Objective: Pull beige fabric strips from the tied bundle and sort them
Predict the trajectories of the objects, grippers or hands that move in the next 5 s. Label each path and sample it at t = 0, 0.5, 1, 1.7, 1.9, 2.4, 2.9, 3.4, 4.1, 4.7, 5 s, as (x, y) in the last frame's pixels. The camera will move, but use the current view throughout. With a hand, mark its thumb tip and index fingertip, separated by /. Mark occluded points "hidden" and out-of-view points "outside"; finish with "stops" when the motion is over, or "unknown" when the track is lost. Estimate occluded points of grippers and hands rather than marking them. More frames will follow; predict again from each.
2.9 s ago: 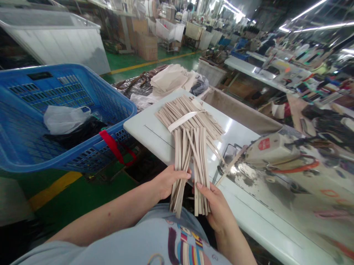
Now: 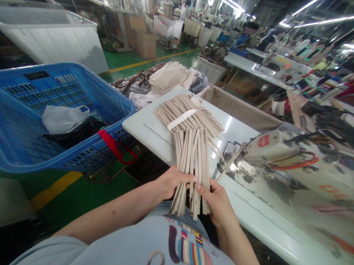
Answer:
bunch of beige fabric strips: (191, 169) (190, 170) (190, 170) (190, 170) (189, 170) (186, 168) (182, 168) (171, 161) (178, 164) (165, 166) (155, 163)
left hand: (198, 179)/(196, 175) (198, 183)/(197, 176) (196, 178)/(195, 172) (198, 180)/(196, 175) (197, 178)/(196, 174) (198, 175)/(196, 170) (194, 176)/(191, 174) (179, 161)/(181, 157) (188, 161)/(189, 159) (174, 171)/(176, 165) (163, 166)/(164, 163)
right hand: (196, 184)/(195, 178) (194, 187)/(193, 180) (200, 180)/(195, 176) (199, 182)/(194, 183) (200, 182)/(196, 181) (199, 183)/(195, 183) (194, 183)/(192, 190) (222, 147)/(219, 148) (195, 166)/(197, 165) (171, 185)/(171, 173) (178, 160)/(178, 162)

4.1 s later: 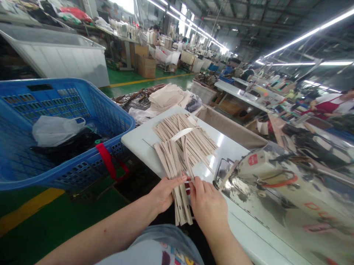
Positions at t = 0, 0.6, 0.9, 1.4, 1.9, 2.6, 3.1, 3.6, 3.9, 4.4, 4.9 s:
bunch of beige fabric strips: (176, 181) (164, 184) (154, 180) (151, 180) (157, 179) (160, 179) (164, 179) (170, 181) (169, 181) (174, 183) (174, 184)
left hand: (187, 178)/(186, 176) (173, 189)/(175, 183) (162, 183)/(163, 180) (161, 180)/(164, 174) (166, 178)/(168, 174) (169, 179)/(171, 172) (177, 180)/(176, 174) (183, 180)/(181, 179) (184, 182)/(180, 180) (182, 186)/(181, 184) (180, 189)/(181, 188)
right hand: (193, 183)/(195, 183) (170, 204)/(169, 191) (177, 178)/(177, 179) (180, 152)/(182, 147) (187, 156)/(192, 149) (202, 159)/(200, 160) (198, 174)/(196, 177) (183, 192)/(182, 191) (187, 189)/(182, 189) (184, 192)/(183, 191) (185, 191)/(184, 194)

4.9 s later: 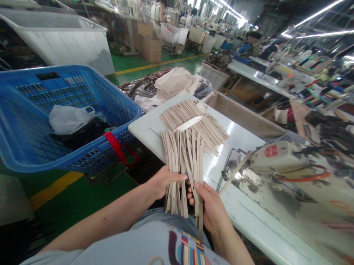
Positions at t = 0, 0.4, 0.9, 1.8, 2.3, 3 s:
right hand: (193, 181)/(192, 184) (193, 183)/(191, 182) (190, 186)/(186, 182) (195, 185)/(192, 182) (192, 182)/(187, 180) (191, 174)/(188, 168)

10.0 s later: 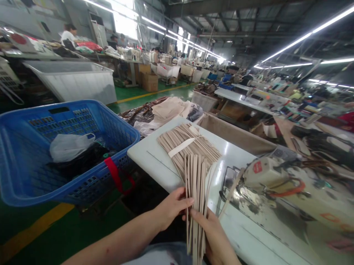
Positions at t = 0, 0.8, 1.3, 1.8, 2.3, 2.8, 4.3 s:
bunch of beige fabric strips: (197, 204) (197, 214) stops
left hand: (195, 199)/(196, 197) (192, 211)/(191, 210) (196, 215)/(191, 212) (190, 213)/(191, 210) (197, 213)/(190, 215) (194, 211)/(191, 217) (200, 220)/(194, 216)
right hand: (191, 208)/(189, 205) (194, 222)/(191, 213) (194, 223)/(192, 212) (194, 223)/(193, 212) (196, 223)/(194, 219) (197, 221)/(194, 214) (197, 221)/(195, 206)

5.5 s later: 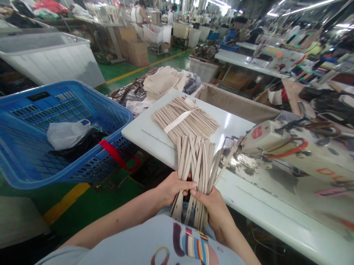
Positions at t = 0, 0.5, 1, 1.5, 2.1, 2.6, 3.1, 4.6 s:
left hand: (197, 185)/(191, 183) (193, 181)/(193, 179) (199, 185)/(197, 183) (200, 187)/(196, 184) (200, 187)/(197, 182) (196, 184)/(198, 182) (202, 186)/(198, 179) (202, 190)/(200, 185)
right hand: (193, 189)/(193, 175) (199, 185)/(196, 185) (197, 190)/(196, 182) (197, 190)/(197, 182) (197, 189)/(197, 183) (200, 187)/(199, 183) (203, 188)/(198, 178) (203, 192)/(199, 187)

